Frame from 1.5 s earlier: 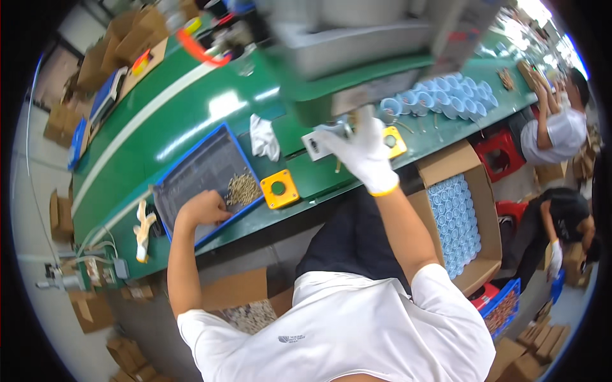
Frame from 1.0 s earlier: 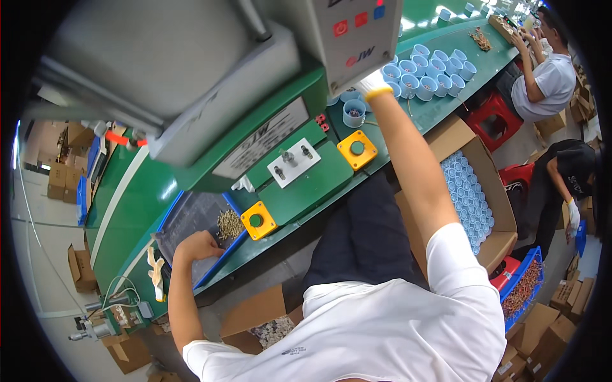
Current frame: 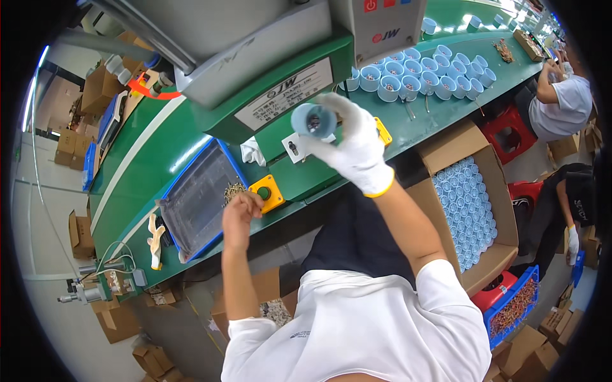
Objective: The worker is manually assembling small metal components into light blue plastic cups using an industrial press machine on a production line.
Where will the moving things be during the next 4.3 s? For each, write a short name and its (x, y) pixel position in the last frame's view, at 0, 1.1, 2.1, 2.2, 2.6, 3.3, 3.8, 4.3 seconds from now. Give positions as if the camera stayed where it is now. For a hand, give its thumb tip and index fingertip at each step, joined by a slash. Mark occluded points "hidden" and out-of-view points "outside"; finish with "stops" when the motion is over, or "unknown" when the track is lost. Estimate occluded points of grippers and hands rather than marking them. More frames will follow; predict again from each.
light blue plastic cup: (314, 121) (300, 134) (299, 128) stops
left hand: (246, 206)/(250, 211) (267, 206)/(267, 204) (245, 179)/(248, 182) (249, 178)/(252, 178) (273, 175)/(270, 175) (284, 126)/(279, 122) (299, 123)/(290, 118) (299, 120)/(290, 111)
right hand: (308, 141)/(320, 102) (301, 141)/(301, 120) (368, 129)/(366, 116) (365, 130)/(363, 119) (386, 125)/(380, 117) (371, 136)/(370, 123) stops

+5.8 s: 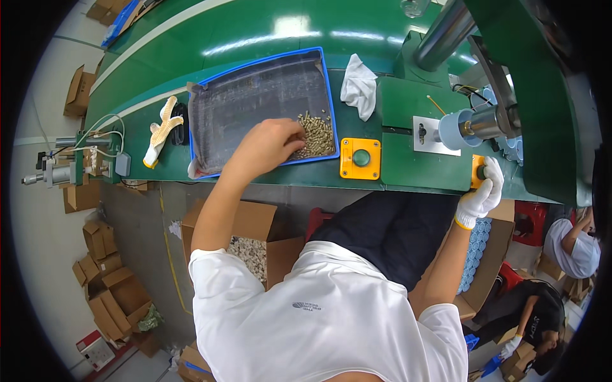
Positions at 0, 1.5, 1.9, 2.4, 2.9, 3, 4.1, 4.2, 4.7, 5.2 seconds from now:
light blue plastic cup: hidden (556, 172) (556, 172) (556, 172) (556, 172) (556, 172) (472, 155) (469, 151) (457, 133) (457, 133)
left hand: (302, 143)/(299, 132) (302, 130)/(301, 129) (308, 132)/(303, 133) (304, 131)/(301, 128) (303, 133)/(299, 132) (303, 136)/(296, 135) (310, 135)/(307, 131) (310, 134)/(307, 130) (350, 164)/(348, 160) (352, 140)/(346, 139)
right hand: (490, 179)/(485, 166) (517, 74)/(516, 75) (497, 64)/(501, 60) (518, 113)/(535, 106) (484, 62)/(483, 60) (492, 76)/(492, 74) (436, 141)/(470, 118) (434, 139)/(470, 117) (472, 175)/(482, 169) (479, 164)/(485, 155)

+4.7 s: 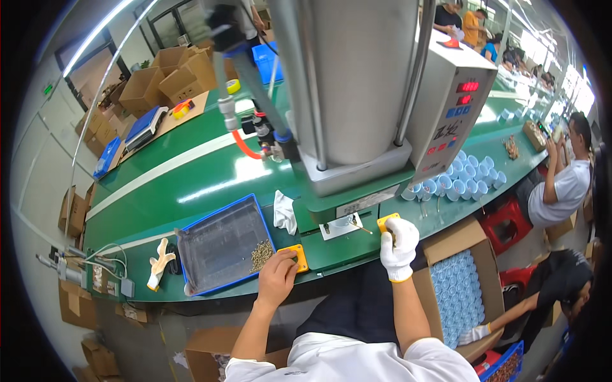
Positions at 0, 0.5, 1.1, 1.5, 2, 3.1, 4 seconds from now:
left hand: (295, 264)/(292, 261) (290, 247)/(287, 247) (302, 234)/(298, 235) (306, 236)/(304, 234) (303, 230)/(301, 228) (338, 204)/(330, 199) (287, 254)/(283, 251)
right hand: (384, 231)/(386, 222) (393, 220)/(394, 210) (391, 220)/(391, 212) (393, 220)/(391, 212) (394, 217)/(391, 211) (395, 216)/(392, 211) (392, 228)/(393, 220)

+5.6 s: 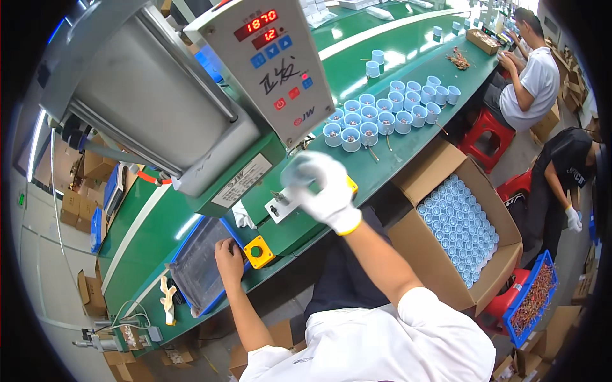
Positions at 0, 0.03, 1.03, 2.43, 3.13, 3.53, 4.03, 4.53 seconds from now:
light blue plastic cup: (300, 175) (313, 160) hidden hidden hidden hidden (335, 99) hidden
light blue plastic cup: (333, 134) (333, 134) (321, 150) (276, 191) (276, 191) (276, 191) (276, 194) (276, 197)
left hand: (235, 245)/(233, 241) (235, 246)/(234, 243) (236, 250)/(233, 245) (254, 256)/(255, 253) (248, 242)/(249, 242) (256, 238)/(257, 237) (252, 241)/(254, 240) (251, 235)/(252, 234)
right hand: (294, 180)/(300, 171) (306, 162)/(312, 155) (315, 163)/(321, 152) (338, 190)/(338, 183) (340, 191)/(339, 183) (337, 95)/(338, 86) (336, 101)/(329, 90) (280, 200)/(276, 163)

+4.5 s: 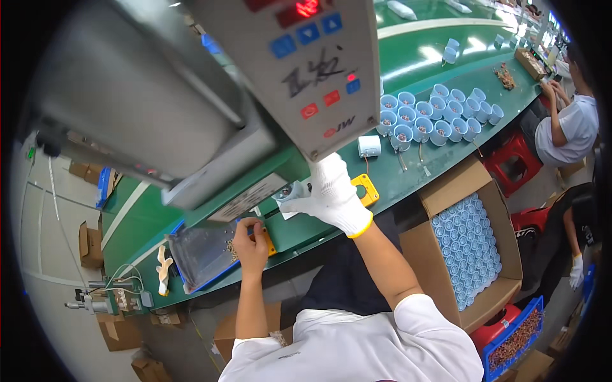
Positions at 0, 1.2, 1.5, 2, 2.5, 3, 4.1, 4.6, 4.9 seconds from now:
light blue plastic cup: (369, 146) (369, 146) (369, 146) (357, 146) (292, 196) (284, 190) (290, 196) stops
left hand: (257, 223)/(257, 222) (265, 221)/(263, 216) (275, 214)/(273, 211) (270, 219)/(268, 215) (270, 217)/(268, 213) (266, 224)/(264, 220) (272, 216)/(268, 213) (271, 218)/(267, 218) (279, 196)/(275, 191)
right hand: (293, 198)/(296, 158) (358, 79)/(373, 66) (351, 85)/(354, 79) (366, 152)/(377, 149) (285, 206)/(296, 186) (290, 199)/(299, 177) (370, 183)/(367, 169) (359, 187)/(359, 170) (363, 186)/(363, 172)

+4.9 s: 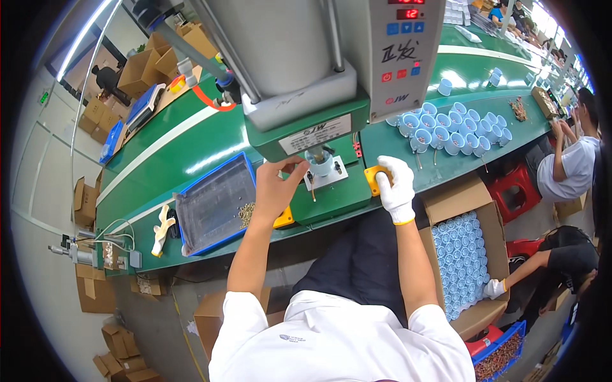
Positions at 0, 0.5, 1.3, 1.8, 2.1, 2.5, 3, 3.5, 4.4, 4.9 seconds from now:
left hand: (306, 166)/(302, 162) (324, 157)/(318, 149) (288, 213)/(279, 209) (256, 201)/(252, 192) (253, 207)/(252, 202) (250, 205)/(249, 202) stops
right hand: (380, 175)/(381, 162) (384, 174)/(385, 161) (386, 177)/(385, 172) (393, 173)/(388, 167) (385, 173)/(381, 167) (378, 172)/(389, 154) (308, 160)/(315, 135) (325, 166)/(340, 165) (360, 100)/(362, 98) (394, 94)/(398, 91)

